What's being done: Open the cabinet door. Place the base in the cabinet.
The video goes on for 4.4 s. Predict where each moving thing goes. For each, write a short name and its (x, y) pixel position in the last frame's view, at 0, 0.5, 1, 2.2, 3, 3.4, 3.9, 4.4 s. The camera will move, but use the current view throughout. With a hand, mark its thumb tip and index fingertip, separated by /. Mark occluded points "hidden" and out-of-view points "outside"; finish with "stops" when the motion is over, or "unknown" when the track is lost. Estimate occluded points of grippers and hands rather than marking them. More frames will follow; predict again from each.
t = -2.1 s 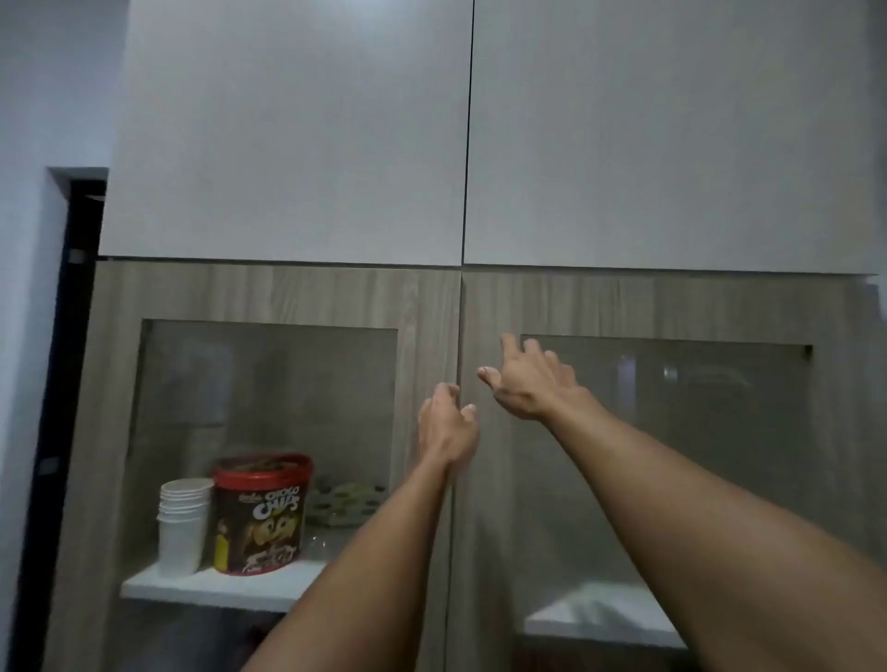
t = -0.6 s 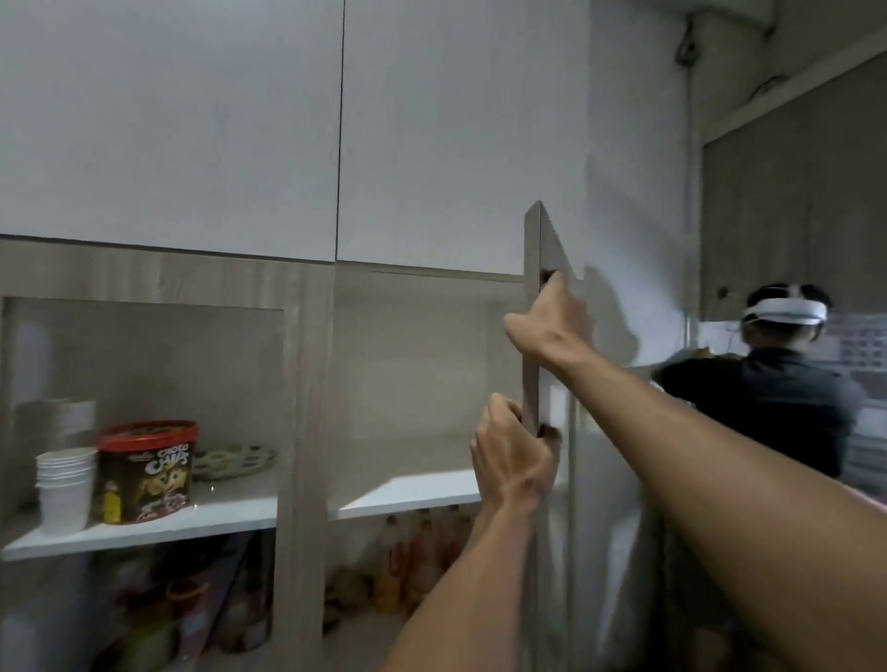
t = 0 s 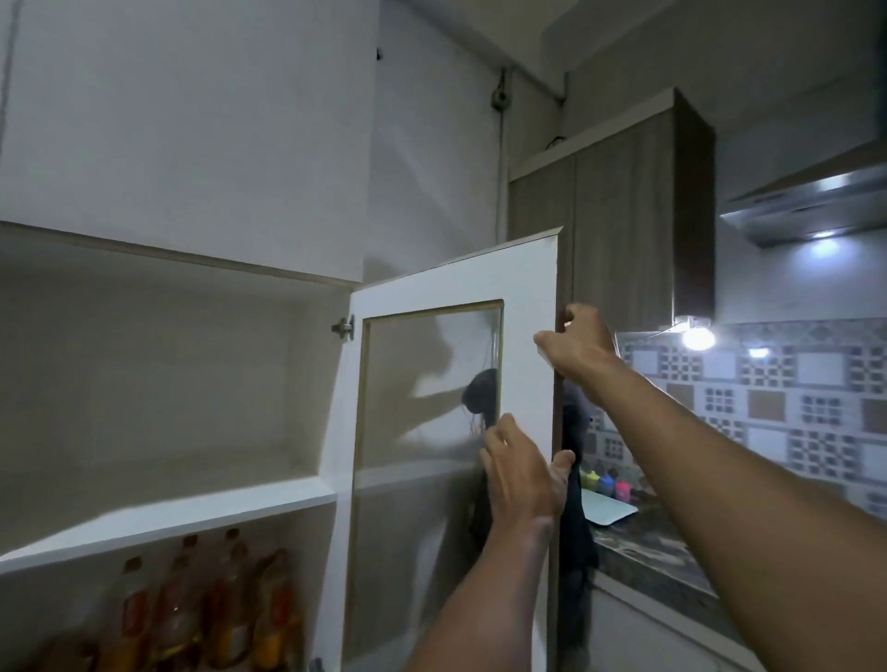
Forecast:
wood-framed glass cabinet door: (441, 464) (477, 455) (474, 479) hidden hidden hidden hidden hidden
left hand: (567, 449)/(510, 413) (598, 450)/(571, 406) (551, 449)/(537, 417) outside unknown
right hand: (539, 338)/(549, 327) (597, 362)/(597, 353) (583, 356)/(590, 330) outside outside outside outside outside

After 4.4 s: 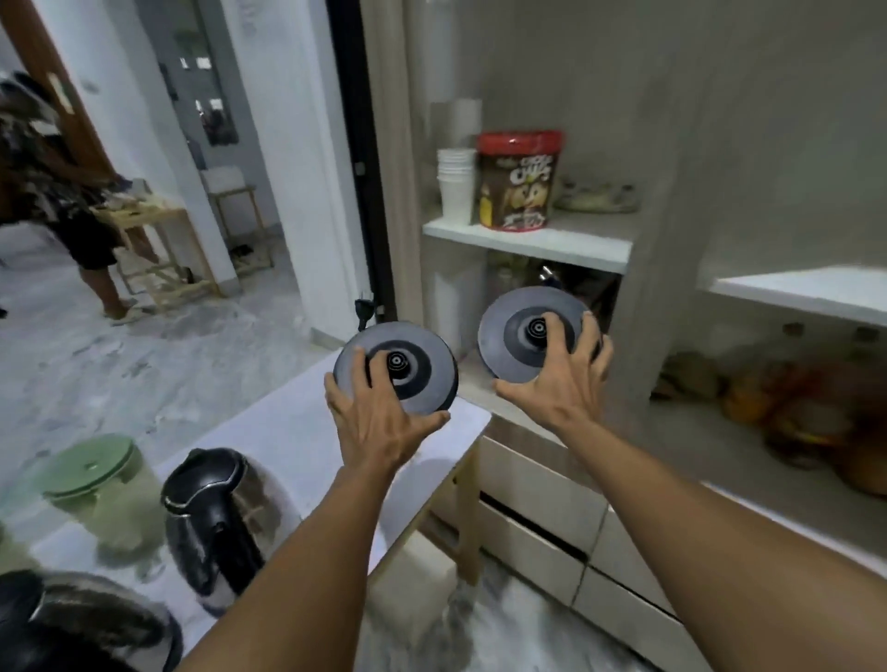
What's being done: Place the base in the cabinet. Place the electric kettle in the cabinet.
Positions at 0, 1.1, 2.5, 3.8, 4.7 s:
round black kettle base: (396, 370) outside outside stops
round black kettle base: (536, 334) outside outside stops
steel electric kettle with black lid: (69, 659) (69, 659) (69, 659) (69, 659) (52, 645)
steel electric kettle with silver-rimmed lid: (235, 526) (235, 526) (235, 526) (235, 526) (248, 506)
left hand: (448, 411)/(383, 357) outside outside/(877, 226) outside outside/(101, 668)
right hand: (495, 378)/(549, 314) outside outside (185, 622)/(241, 534) (218, 538)/(235, 531)

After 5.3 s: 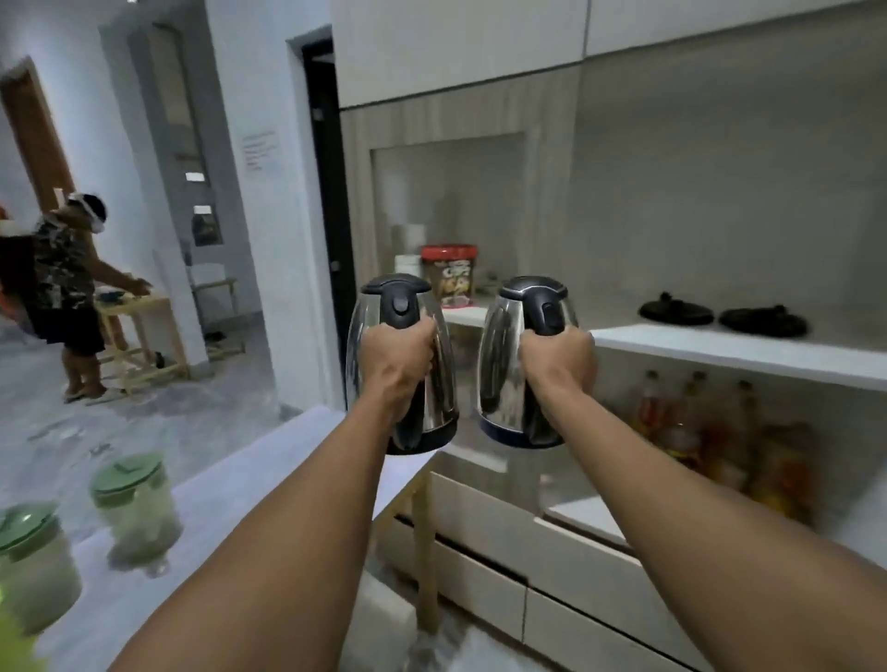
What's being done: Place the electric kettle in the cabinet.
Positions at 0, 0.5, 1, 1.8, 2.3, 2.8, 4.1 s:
round black kettle base: (675, 312) (675, 312) (675, 312) (675, 312) (675, 312) (675, 312) (714, 302)
steel electric kettle with black lid: (402, 363) (686, 263) (709, 245) (686, 254) (697, 259) (690, 260) (703, 259)
steel electric kettle with silver-rimmed lid: (528, 360) (819, 282) (824, 255) (778, 262) (779, 265) (779, 264) (797, 265)
left hand: (433, 321)/(436, 332) (718, 236)/(718, 248) (731, 225)/(733, 232) (701, 240)/(699, 244) (720, 249)/(719, 254) (704, 246)/(705, 251) (708, 288)/(687, 284)
right hand: (534, 333)/(533, 336) (829, 259)/(830, 263) (831, 243)/(830, 248) (783, 240)/(789, 249) (785, 256)/(786, 259) (784, 252)/(782, 260) (776, 294)/(814, 288)

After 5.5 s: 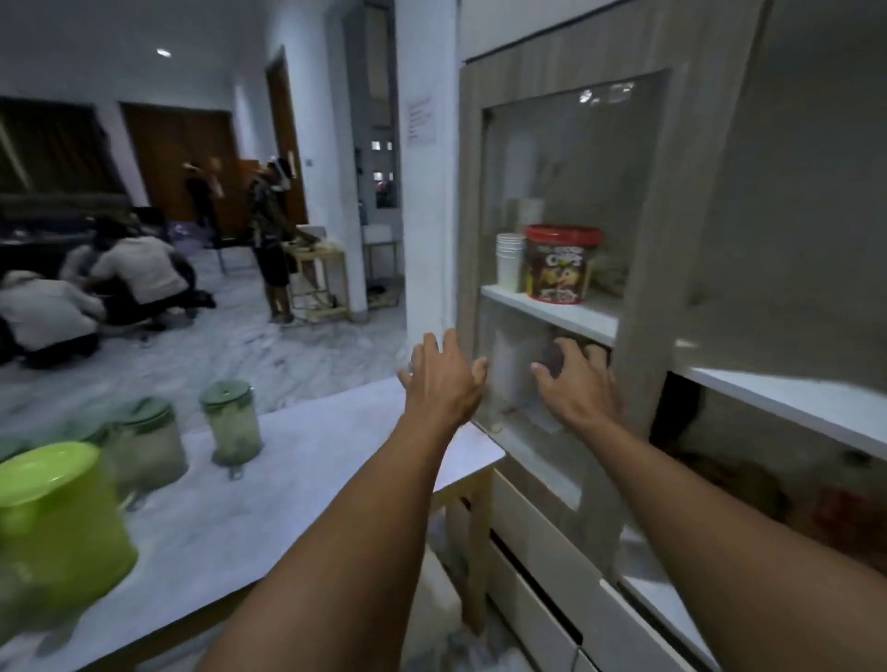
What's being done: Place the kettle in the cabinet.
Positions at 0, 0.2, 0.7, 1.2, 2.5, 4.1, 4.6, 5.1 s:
large lime-green pitcher: (58, 524) (58, 524) (58, 524) (62, 515) (727, 360) (866, 286) (857, 279) (857, 279)
small clear pitcher with green lid: hidden outside outside outside (524, 291) (772, 269) (775, 262) (795, 268)
left hand: (481, 354)/(450, 332) (274, 391)/(247, 373) outside outside (495, 220)/(529, 253) (766, 244)/(767, 261) (773, 247)/(755, 281) (793, 317)/(753, 297)
right hand: (534, 362)/(556, 344) (345, 388)/(372, 367) outside/(22, 538) outside/(10, 534) (801, 211)/(742, 281) outside/(880, 239) outside (853, 320)/outside

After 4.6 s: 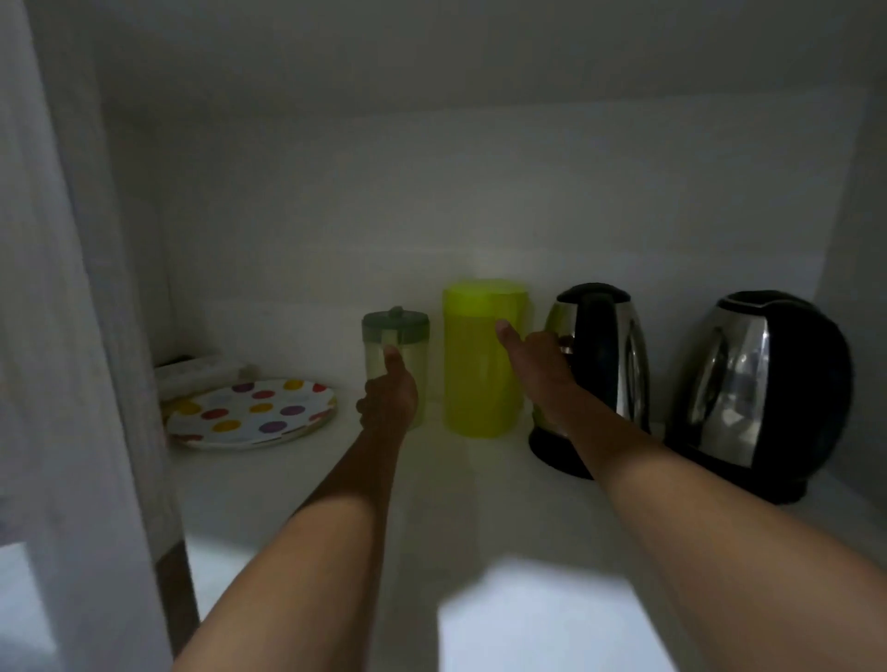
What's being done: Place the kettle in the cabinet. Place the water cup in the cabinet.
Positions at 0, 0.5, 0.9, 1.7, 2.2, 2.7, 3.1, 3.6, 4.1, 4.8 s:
left hand: (386, 346)/(385, 388) (416, 584)/(343, 523) unknown
right hand: (494, 316)/(521, 346) (511, 553)/(540, 474) unknown

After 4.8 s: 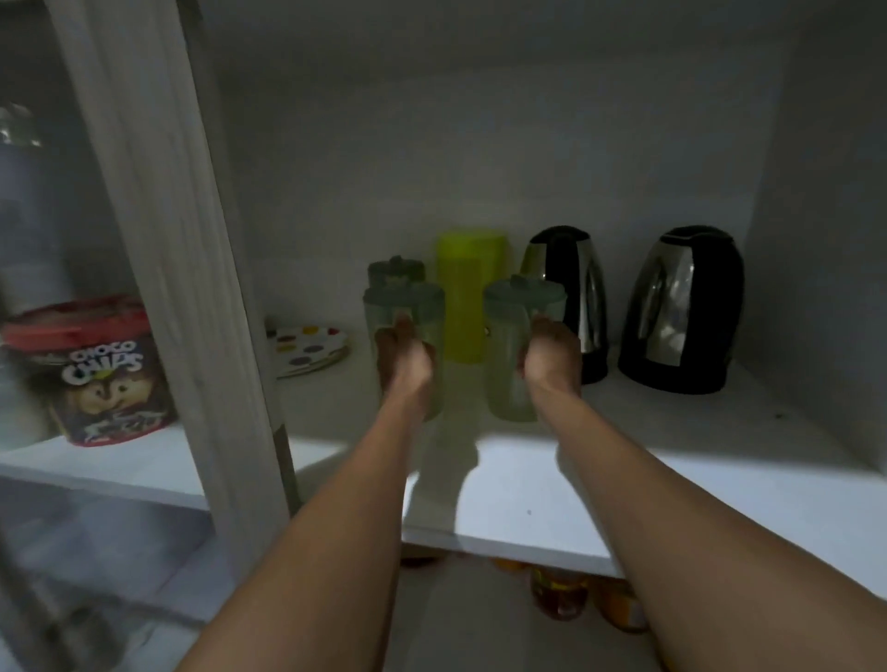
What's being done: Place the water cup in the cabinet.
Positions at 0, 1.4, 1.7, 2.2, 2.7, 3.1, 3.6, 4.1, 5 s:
small clear pitcher with green lid: (406, 346) (422, 328) stops
left hand: (399, 307)/(417, 332) (379, 406)/(347, 416) outside unknown
right hand: (537, 311)/(516, 336) (519, 397)/(532, 406) (184, 669)/(254, 592) unknown

